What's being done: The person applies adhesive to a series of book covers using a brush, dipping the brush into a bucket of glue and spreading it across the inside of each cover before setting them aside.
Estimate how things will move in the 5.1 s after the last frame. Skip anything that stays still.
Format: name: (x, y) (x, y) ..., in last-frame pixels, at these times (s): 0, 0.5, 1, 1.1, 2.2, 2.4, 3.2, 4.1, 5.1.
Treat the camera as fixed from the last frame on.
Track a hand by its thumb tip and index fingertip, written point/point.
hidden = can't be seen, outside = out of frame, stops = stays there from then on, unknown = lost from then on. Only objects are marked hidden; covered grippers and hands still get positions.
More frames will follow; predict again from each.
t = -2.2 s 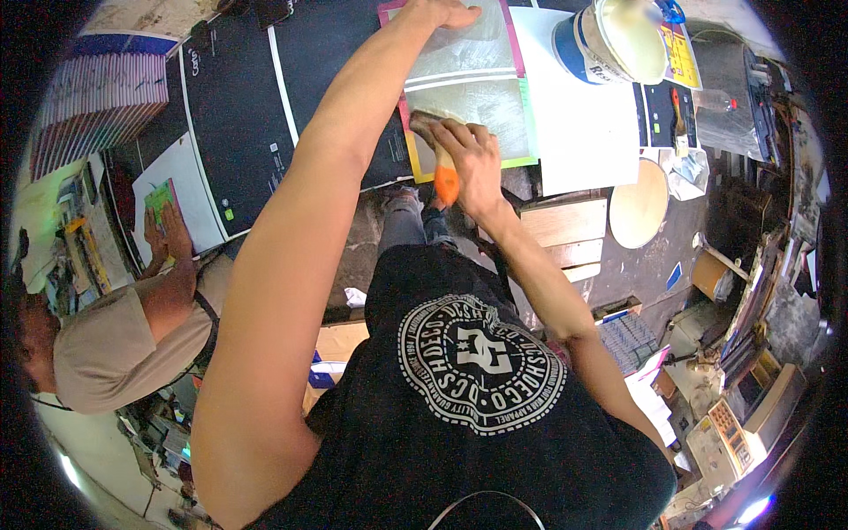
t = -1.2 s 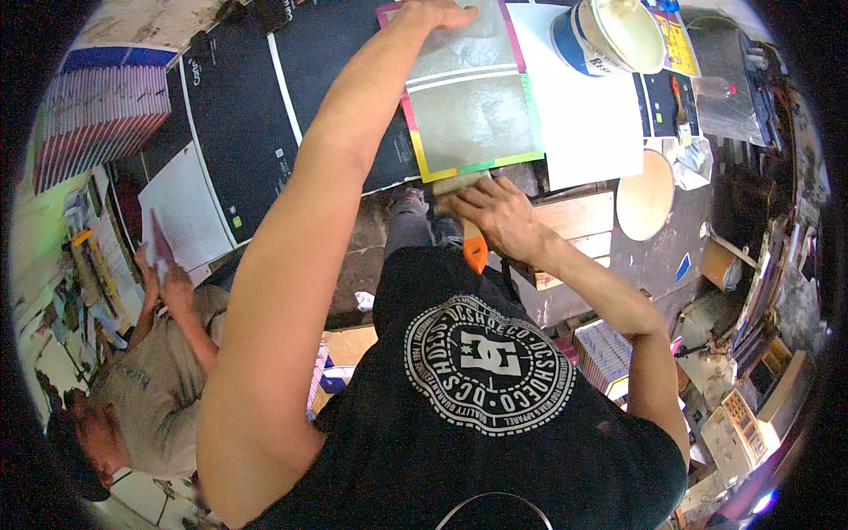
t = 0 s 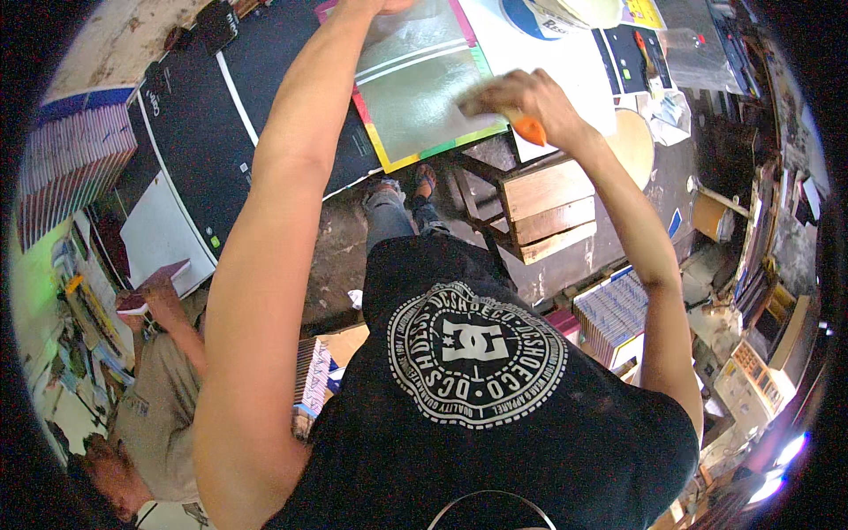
wide glue brush with orange handle tip: (501, 113) (573, 90) (493, 49) (516, 42) (395, 27) outside outside (533, 69) (529, 16)
left hand: (409, 8)/(395, 8) (395, 99)/(361, 63) (404, 145)/(363, 103) (409, 144)/(368, 101) (413, 143)/(369, 98) (410, 146)/(366, 106) (412, 147)/(373, 103) (405, 138)/(361, 95) (413, 138)/(369, 97)
right hand: (506, 110)/(484, 100) (548, 86)/(557, 85) (483, 36)/(488, 45) (493, 34)/(496, 46) (393, 27)/(404, 26) outside outside (519, 63)/(531, 70) (502, 10)/(515, 16)

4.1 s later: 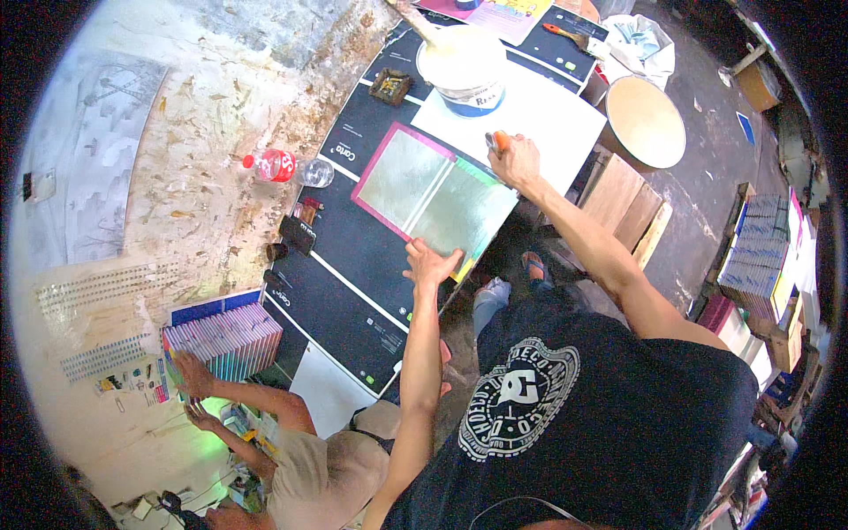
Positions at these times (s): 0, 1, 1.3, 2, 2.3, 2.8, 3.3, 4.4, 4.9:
wide glue brush with orange handle tip: (497, 142) (461, 109) (402, 148) (358, 183) (335, 184) (470, 139) (462, 134) (422, 178) (421, 178)
open book cover with pink, green and yellow edges: (432, 193) (432, 193) (432, 193) (432, 193) (432, 193) (432, 193) (427, 201) (382, 206) (390, 209)
left hand: (461, 251)/(416, 239) (464, 248)/(421, 238) (468, 247)/(422, 237) (475, 248)/(429, 240) (475, 249)/(427, 243) (411, 227)/(391, 237) (405, 226)/(396, 237) (367, 234)/(359, 218) (394, 247)/(377, 264)
right hand: (483, 148)/(498, 142) (443, 123)/(456, 116) (401, 163)/(398, 151) (363, 194)/(356, 192) (340, 192)/(339, 189) (462, 148)/(466, 141) (449, 137)/(456, 133) (414, 179)/(419, 176) (414, 183)/(419, 177)

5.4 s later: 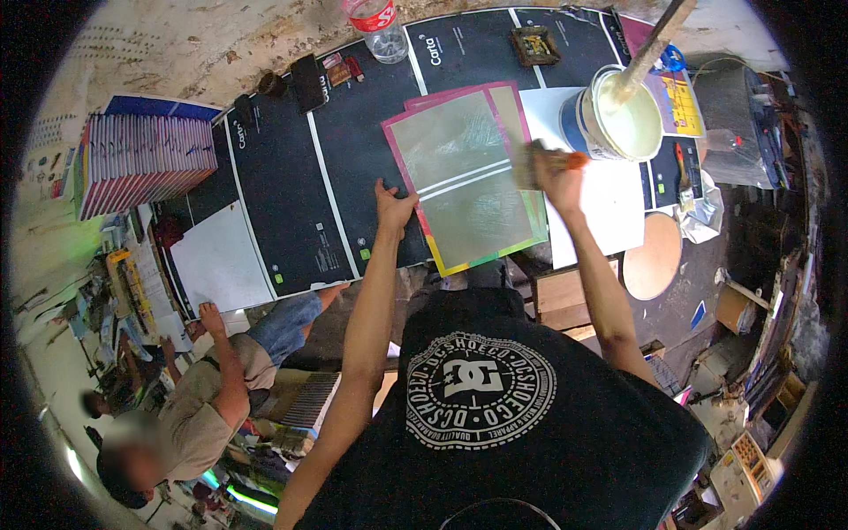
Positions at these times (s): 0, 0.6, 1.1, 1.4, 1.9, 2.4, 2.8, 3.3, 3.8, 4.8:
wide glue brush with orange handle tip: (547, 164) (505, 209) (659, 366) (662, 330) (658, 285) (643, 322) (623, 366) (634, 292) (617, 308) (617, 315)
open book cover with pink, green and yellow edges: (464, 179) (448, 195) (339, 230) (296, 258) (225, 278) stops
open book cover with pink, green and yellow edges: (514, 139) (514, 139) (514, 139) (514, 139) (476, 157) (469, 172) (471, 165) (478, 159) (476, 162) (470, 159)
left hand: (417, 198)/(378, 182) (415, 190)/(380, 167) (311, 230)/(280, 216) (319, 196)/(278, 183) (461, 165)/(436, 125) (520, 103)/(491, 79) (521, 110)/(489, 73) (471, 208)/(468, 158) (470, 212)/(462, 156) (407, 98)/(406, 111)
right hand: (536, 158)/(543, 160) (491, 204)/(500, 207) (662, 360)/(661, 359) (670, 321)/(668, 320) (666, 279)/(663, 273) (652, 317)/(649, 311) (630, 362)/(626, 357) (643, 296)/(637, 289) (624, 311)/(618, 308) (626, 315)/(622, 311)

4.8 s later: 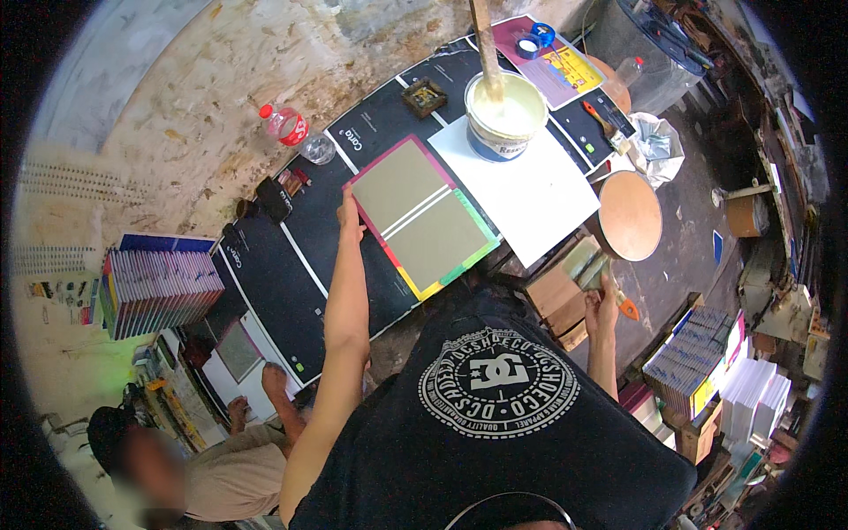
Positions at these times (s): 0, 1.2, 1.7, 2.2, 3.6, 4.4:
wide glue brush with orange handle tip: (600, 277) (635, 295) (575, 82) (505, 106) (439, 157) (673, 332)
left hand: (347, 183)/(354, 195) (354, 195)/(374, 201) (389, 257)/(411, 265) (402, 287)/(418, 297) (439, 288)/(409, 254) (472, 167)/(449, 158)
right hand: (609, 272)/(604, 271) (645, 298)/(638, 286) (573, 80)/(583, 80) (506, 104)/(510, 98) (422, 155)/(439, 154) (678, 331)/(677, 314)

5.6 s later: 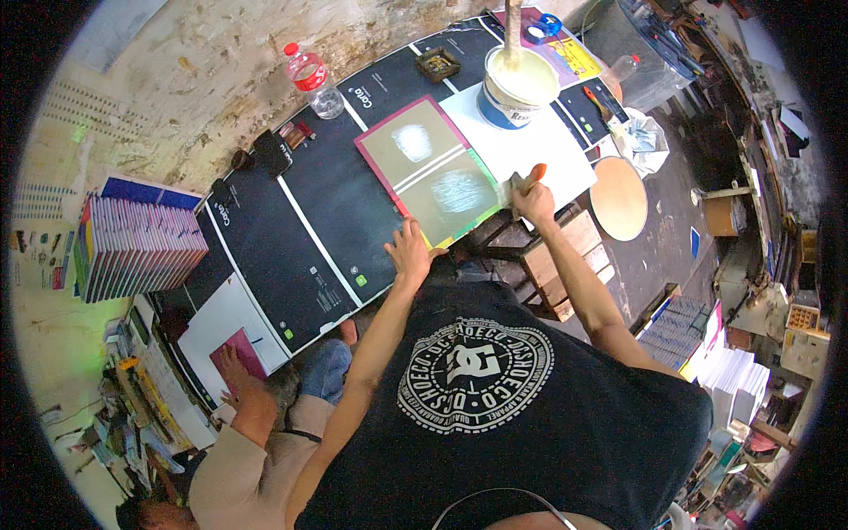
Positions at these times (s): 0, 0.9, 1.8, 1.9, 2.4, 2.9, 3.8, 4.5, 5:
wide glue brush with orange handle tip: (519, 188) (478, 133) (506, 140) (467, 153) (469, 191) (462, 173) (416, 106) (424, 140) (475, 154)
right hand: (513, 188)/(523, 196) (464, 136)/(473, 143) (492, 139)/(495, 150) (457, 154)/(465, 157) (457, 195)/(467, 199) (452, 186)/(459, 174) (414, 110)/(417, 100) (423, 144)/(432, 144) (465, 155)/(473, 160)

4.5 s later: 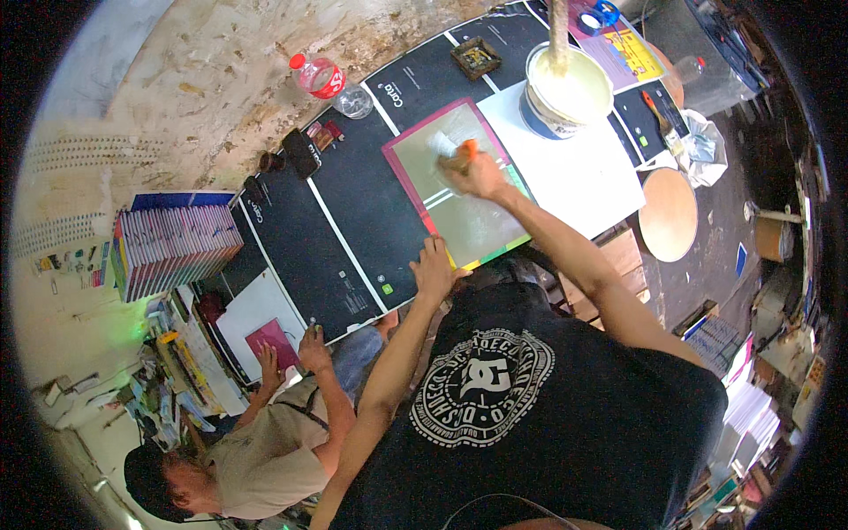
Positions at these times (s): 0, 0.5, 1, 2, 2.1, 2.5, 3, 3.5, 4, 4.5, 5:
wide glue brush with orange handle tip: (456, 151) (512, 169) (583, 227) (603, 122) (565, 111) (407, 85) (406, 103) (407, 147) (365, 129) (441, 184) (409, 182)
left hand: (469, 272)/(439, 237) (471, 271)/(442, 237) (471, 267)/(441, 234) (497, 210)/(471, 200) (491, 228)/(466, 219) (494, 237)/(475, 235) (497, 253)/(479, 243) (498, 248)/(485, 239) (499, 248)/(488, 242) (437, 105)/(438, 128) (461, 114)/(450, 134)
right hand: (455, 158)/(465, 155) (501, 169)/(510, 173) (568, 225)/(577, 228) (608, 145)/(614, 130) (541, 123)/(543, 109) (411, 98)/(406, 89) (421, 117)/(407, 117) (410, 145)/(402, 140) (385, 134)/(380, 130) (444, 191)/(426, 185) (416, 186)/(407, 170)

